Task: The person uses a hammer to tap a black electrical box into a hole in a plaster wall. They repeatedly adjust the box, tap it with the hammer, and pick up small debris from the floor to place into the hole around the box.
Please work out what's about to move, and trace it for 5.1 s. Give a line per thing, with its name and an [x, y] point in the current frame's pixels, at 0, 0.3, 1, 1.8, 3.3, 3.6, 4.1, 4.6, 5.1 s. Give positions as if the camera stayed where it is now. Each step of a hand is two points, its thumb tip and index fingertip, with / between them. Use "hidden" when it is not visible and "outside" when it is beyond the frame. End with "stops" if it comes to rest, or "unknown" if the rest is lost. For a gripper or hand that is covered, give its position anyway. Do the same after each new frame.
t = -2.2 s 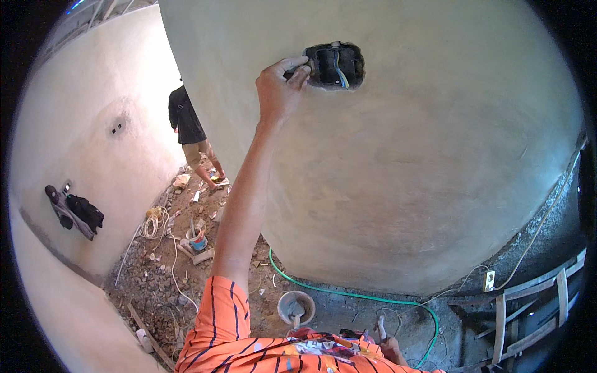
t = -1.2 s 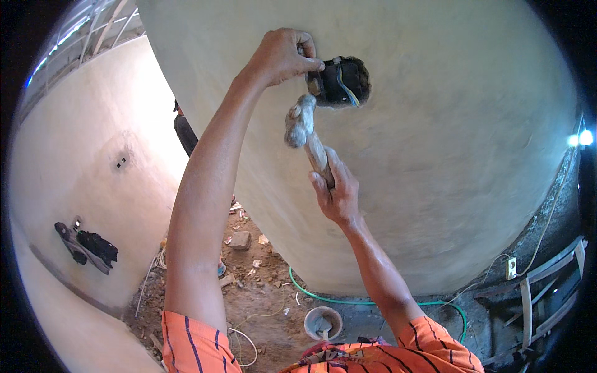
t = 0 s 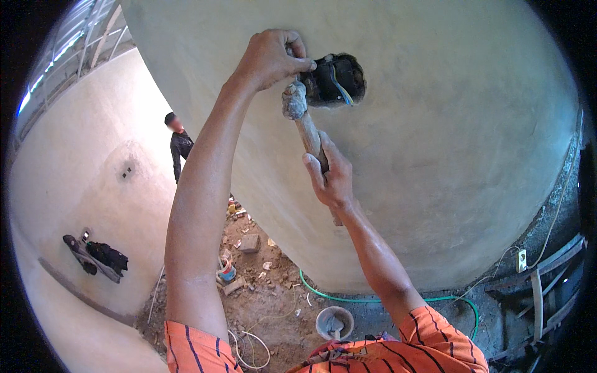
hammer with wooden handle: [305, 126] [307, 124] [311, 124] [361, 303] [364, 304] [370, 310] [373, 317] [395, 324] hidden
left hand: [311, 65]/[298, 62] [312, 66]/[298, 63] [312, 66]/[298, 63] [304, 90]/[280, 78] [320, 69]/[290, 62] [326, 62]/[294, 61] [317, 86]/[289, 68] [420, 365]/[435, 340] outside
right hand: [308, 158]/[316, 137] [308, 158]/[317, 135] [312, 156]/[321, 135] [361, 316]/[367, 310] [368, 319]/[376, 313] [372, 326]/[380, 319] [377, 334]/[385, 327] [396, 344]/[399, 338] [394, 351]/[400, 345]

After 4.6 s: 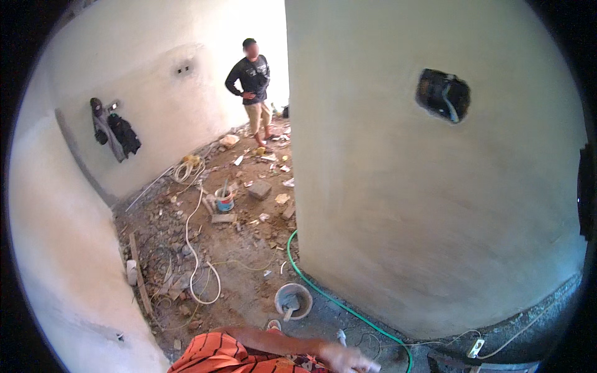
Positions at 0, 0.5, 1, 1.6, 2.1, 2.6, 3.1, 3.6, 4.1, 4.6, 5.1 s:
hammer with wooden handle: [341, 338] hidden hidden hidden [261, 272] [237, 279] [246, 283] [247, 283] [246, 286] [226, 268] [196, 227]
small gray rubble piece: hidden hidden hidden hidden hidden hidden hidden [223, 300] [226, 273] [218, 267] [189, 232]
left hand: outside/[379, 369] outside [183, 368]/outside [170, 303]/[194, 309] [193, 264]/[200, 260] [213, 293]/[213, 295] [224, 301]/[223, 303] [224, 298]/[223, 299] [224, 272]/[226, 271] [217, 264]/[219, 263] [189, 227]/[193, 223]
right hand: [332, 355]/[337, 352] [327, 360]/[335, 359] [285, 356]/[295, 355] [271, 327]/[281, 326] [257, 279]/[265, 280] [232, 283]/[235, 285] [236, 288]/[242, 292] [237, 290]/[241, 292] [234, 290]/[240, 294] [218, 273]/[223, 275] [186, 239]/[189, 239]

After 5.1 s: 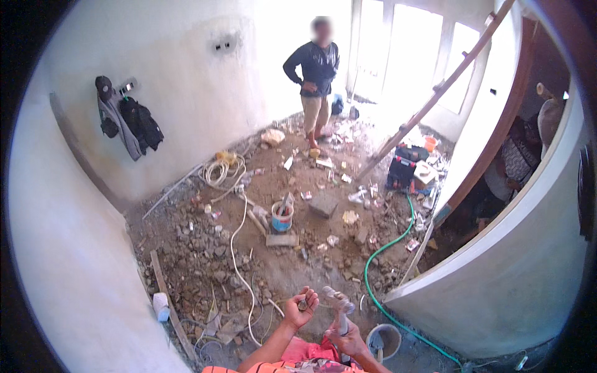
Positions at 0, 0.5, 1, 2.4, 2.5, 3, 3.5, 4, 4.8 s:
hammer with wooden handle: [341, 312] [312, 314] [314, 292] [294, 324] [303, 320] [401, 353] outside [482, 359] [505, 334]
small gray rubble piece: [303, 304] [295, 286] [295, 278] hidden hidden [341, 308] [486, 290] [571, 209] hidden
left hand: [303, 296]/[306, 288] [293, 279]/[296, 269] [278, 260]/[293, 254] [274, 290]/[281, 292] [275, 292]/[281, 294] [353, 307]/[352, 301] [497, 300]/[499, 292] [579, 225]/[580, 219] unknown
right hand: [327, 332]/[333, 331] [311, 322]/[312, 314] [315, 310]/[320, 313] [300, 342]/[299, 332] [305, 336]/[306, 328] [389, 369]/[389, 364] outside [468, 371]/[467, 371] [498, 349]/[494, 347]

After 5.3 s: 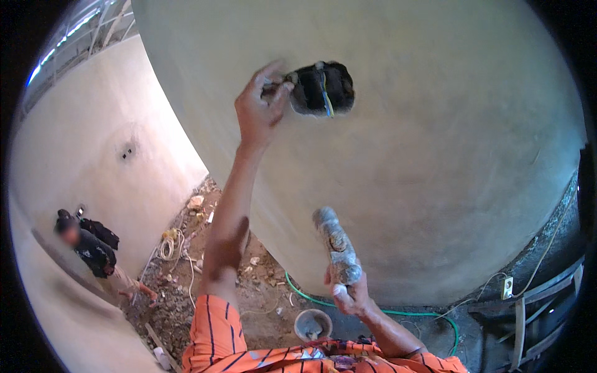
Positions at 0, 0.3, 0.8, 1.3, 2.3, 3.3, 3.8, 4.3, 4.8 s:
hammer with wooden handle: [340, 254] [311, 170] [291, 126] [284, 116] [319, 158] [374, 67] [375, 58] [403, 63] [374, 90]
black electrical box: [323, 90] [323, 90] [323, 90] [323, 90] [323, 90] [340, 91] [338, 88] [339, 87] [347, 74]
small gray rubble piece: [291, 78] [304, 77] stops
left hand: [287, 84]/[283, 64] [260, 72]/[268, 68] [242, 62]/[256, 64] [243, 63]/[255, 65] [305, 115]/[291, 106] [347, 110]/[319, 81] [349, 110]/[321, 81] [346, 110]/[318, 83] [342, 113]/[326, 90]
right hand: [331, 284]/[335, 279] [302, 217]/[315, 202] [285, 171]/[300, 159] [278, 162]/[292, 153] [334, 218]/[348, 187] [396, 88]/[410, 65] [395, 76]/[407, 47] [421, 80]/[433, 41] [414, 93]/[408, 54]

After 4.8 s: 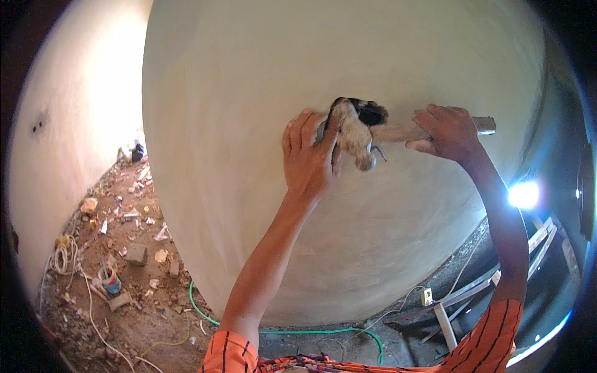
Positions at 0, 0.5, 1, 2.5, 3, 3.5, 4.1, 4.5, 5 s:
hammer with wooden handle: [373, 134] [367, 154] [366, 128] [402, 295] [368, 313] [360, 316] [357, 321] stops
black electrical box: [362, 114] [356, 124] [363, 116] [348, 120] [343, 120] [354, 124] stops
left hand: [338, 147]/[336, 120] [334, 150]/[330, 130] [332, 150]/[331, 124] [330, 130]/[324, 109] [328, 120]/[326, 107] [340, 151]/[337, 142] [367, 136]/[354, 129] [366, 138]/[356, 130] [365, 142]/[354, 132]
right hand: [411, 148]/[416, 117] [404, 156]/[407, 122] [402, 144]/[407, 111] [391, 299]/[387, 306] [360, 326]/[361, 327] [353, 331]/[352, 330] [352, 336]/[350, 336] stops

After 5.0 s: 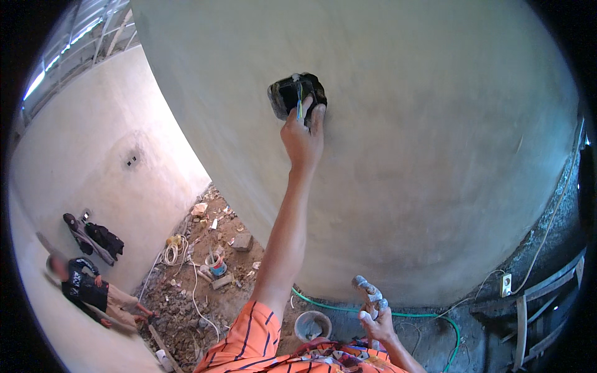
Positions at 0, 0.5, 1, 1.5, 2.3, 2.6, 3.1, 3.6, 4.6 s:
hammer with wooden handle: [371, 298] [367, 301] [364, 298] [368, 293] [370, 297] [371, 298] [411, 323] [375, 343] [313, 366]
black electrical box: [298, 95] [305, 102] [311, 104] [308, 103] [310, 103] [319, 102] hidden hidden hidden
left hand: [319, 107]/[309, 102] [290, 111]/[282, 93] [294, 115]/[286, 97] [291, 122]/[287, 94] [294, 120]/[287, 92] [303, 120]/[295, 90] [271, 269]/[268, 257] outside outside
right hand: [358, 314]/[362, 315] [357, 316]/[361, 315] [356, 314]/[360, 313] [359, 311]/[363, 312] [360, 313]/[363, 313] [361, 312]/[364, 314] [403, 327]/[407, 324] [395, 366]/[401, 366] outside/[322, 372]

